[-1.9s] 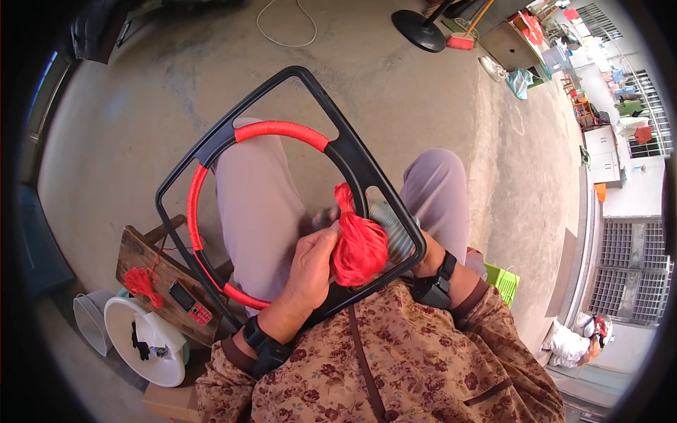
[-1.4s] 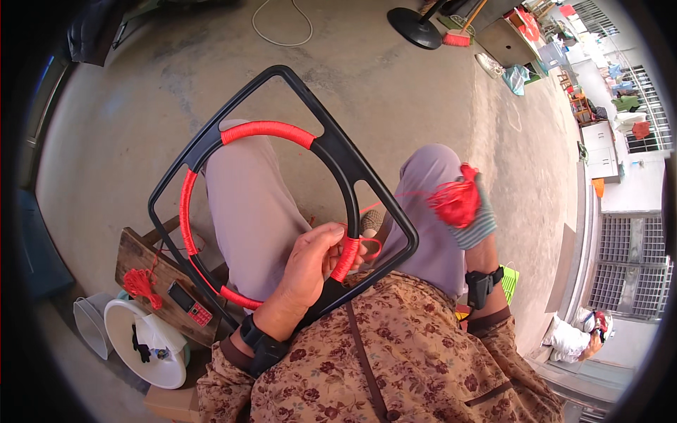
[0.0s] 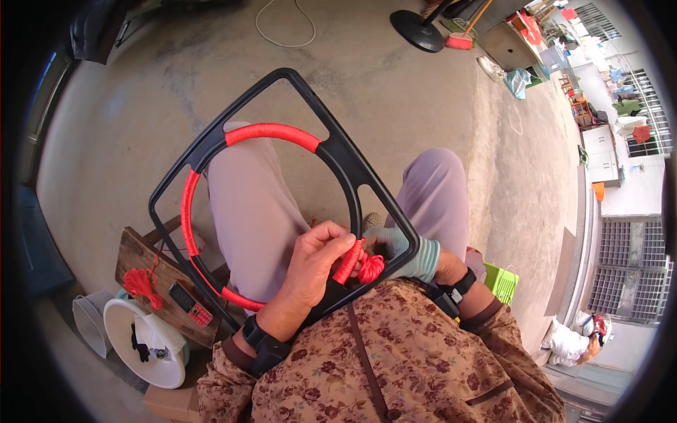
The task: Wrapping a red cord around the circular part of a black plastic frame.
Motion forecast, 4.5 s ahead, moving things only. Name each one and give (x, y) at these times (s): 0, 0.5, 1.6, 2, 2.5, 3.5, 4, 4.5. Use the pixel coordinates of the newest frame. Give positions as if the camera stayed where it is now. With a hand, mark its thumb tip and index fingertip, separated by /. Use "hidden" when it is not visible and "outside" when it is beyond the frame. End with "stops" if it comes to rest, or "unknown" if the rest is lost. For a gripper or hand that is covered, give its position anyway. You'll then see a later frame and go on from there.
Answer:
bundle of red cord: (370, 266) (383, 243) (353, 244) (456, 196) (500, 223) (358, 232) (413, 172) (457, 216)
left hand: (349, 235)/(352, 243) (350, 237)/(355, 243) (327, 220)/(353, 229) (343, 231)/(362, 241) (349, 228)/(358, 239) (353, 232)/(360, 243) (339, 225)/(367, 236) (353, 232)/(356, 237)
right hand: (371, 274)/(362, 254) (384, 240)/(374, 231) (360, 197)/(337, 209) (463, 158)/(454, 163) (511, 197)/(497, 203) (367, 213)/(342, 214) (440, 156)/(426, 156) (468, 193)/(447, 196)

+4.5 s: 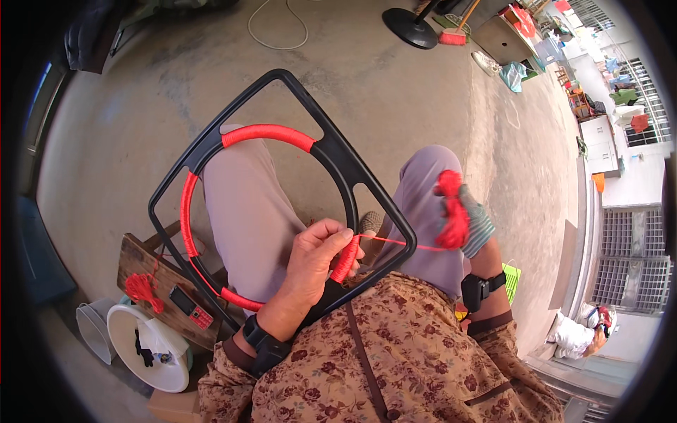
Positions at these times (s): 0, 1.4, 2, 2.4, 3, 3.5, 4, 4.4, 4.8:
black plastic frame with red-wrapped ring: (272, 211) (272, 212) (273, 212) (274, 212) (272, 213) (272, 210) (275, 210) (281, 211) (292, 209)
bundle of red cord: (453, 211) (454, 216) (414, 231) (362, 224) (357, 233) (439, 200) (481, 186) (393, 261) (404, 240)
left hand: (346, 231)/(350, 236) (338, 225)/(361, 232) (348, 232)/(353, 239) (355, 238)/(352, 242) (325, 220)/(347, 229) (343, 224)/(363, 235) (349, 227)/(353, 237) (351, 233)/(354, 243) (365, 239)/(366, 246)
right hand: (462, 188)/(442, 192) (460, 189)/(443, 198) (415, 219)/(400, 214) (369, 224)/(350, 200) (370, 203)/(343, 229) (454, 171)/(433, 185) (505, 171)/(483, 170) (405, 268)/(388, 251) (401, 262)/(397, 219)

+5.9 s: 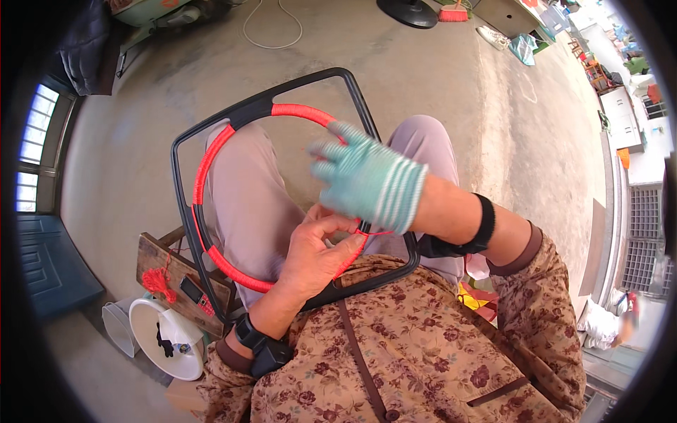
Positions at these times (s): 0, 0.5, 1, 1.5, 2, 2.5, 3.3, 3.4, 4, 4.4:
black plastic frame with red-wrapped ring: (288, 194) (293, 184) (301, 183) (301, 184) (304, 184) (300, 184) (304, 181) stops
bundle of red cord: (470, 194) (363, 249) (486, 216) (529, 213) (355, 164) (382, 234) (531, 213) (525, 213) (363, 145) (386, 229)
left hand: (357, 236)/(353, 230) (365, 227)/(366, 226) (362, 220)/(365, 229) (362, 213)/(366, 223) (370, 223)/(366, 221) (370, 223)/(367, 221) (367, 217)/(371, 227) (368, 216)/(371, 226) (374, 224)/(370, 222) (376, 221)/(374, 218)
right hand: (346, 197)/(336, 187) (393, 256)/(377, 234) (499, 216)/(466, 195) (539, 202)/(526, 199) (391, 164)/(381, 147) (403, 230)/(387, 206) (539, 195)/(524, 197) (534, 196)/(521, 194) (372, 198)/(357, 185) (409, 228)/(389, 208)

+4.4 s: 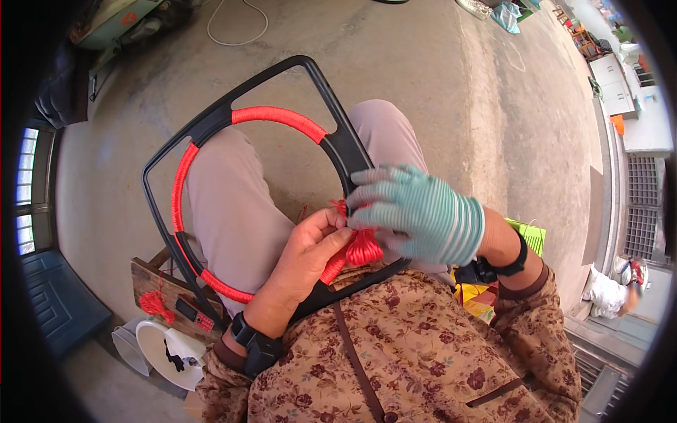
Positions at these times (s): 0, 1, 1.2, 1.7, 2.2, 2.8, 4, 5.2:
bundle of red cord: (360, 241) (503, 168) (420, 121) (388, 186) (353, 251) (530, 206) (353, 250) hidden
left hand: (349, 232)/(346, 228) (340, 220)/(344, 227) (346, 232)/(345, 228) (350, 236)/(341, 225) (347, 228)/(350, 225) (348, 226)/(349, 235) (350, 221)/(352, 224) (349, 230)/(346, 223)
right hand: (384, 239)/(358, 221) (511, 145)/(496, 149) (419, 140)/(424, 107) (330, 208)/(326, 199) (392, 250)/(373, 226) (538, 201)/(515, 200) (382, 249)/(362, 225) (335, 205)/(321, 196)

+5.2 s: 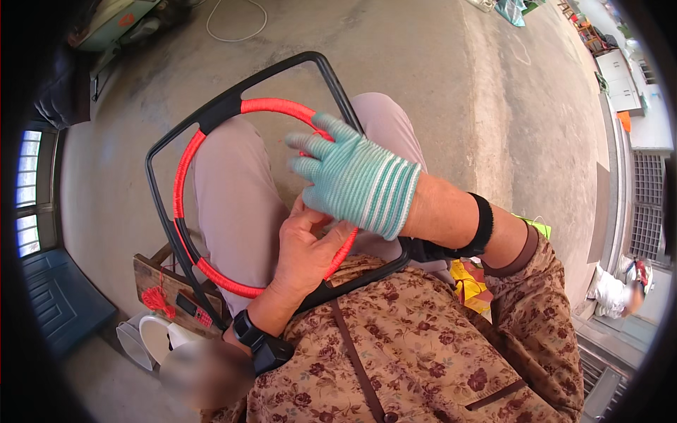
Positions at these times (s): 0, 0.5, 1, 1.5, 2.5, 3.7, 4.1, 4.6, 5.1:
bundle of red cord: hidden (351, 239) (490, 204) (544, 163) (353, 217) (555, 168) (383, 132) (328, 191) (352, 243)
left hand: (348, 224)/(345, 217) (344, 211)/(351, 217) (347, 217)/(355, 229) (346, 212)/(352, 220) (349, 218)/(353, 211) (343, 205)/(347, 215) (347, 217)/(345, 214) (350, 219)/(348, 212) (339, 202)/(346, 213)
right hand: (333, 198)/(319, 189) (382, 246)/(366, 219) (517, 201)/(476, 190) (554, 148)/(540, 129) (384, 219)/(365, 193) (561, 161)/(557, 149) (411, 153)/(407, 118) (339, 188)/(317, 170) (380, 243)/(371, 214)

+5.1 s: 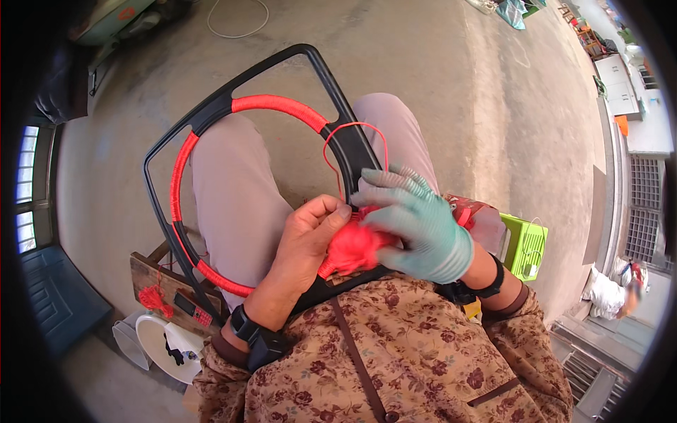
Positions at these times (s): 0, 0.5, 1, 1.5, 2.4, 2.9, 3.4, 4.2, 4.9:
bundle of red cord: (353, 245) (517, 171) (502, 152) (311, 186) (356, 243) (508, 201) (503, 155) (367, 146) (351, 215)
left hand: (340, 204)/(346, 215) (343, 204)/(351, 220) (341, 204)/(347, 215) (346, 219)/(345, 214) (349, 213)/(350, 216) (341, 210)/(344, 217) (340, 206)/(346, 213) (349, 220)/(350, 219) (352, 219)/(352, 216)
right hand: (381, 245)/(372, 217) (527, 163)/(509, 158) (509, 137)/(496, 133) (343, 180)/(332, 163) (387, 242)/(370, 220) (523, 201)/(493, 195) (504, 141)/(488, 140) (397, 157)/(386, 122) (366, 193)/(343, 169)

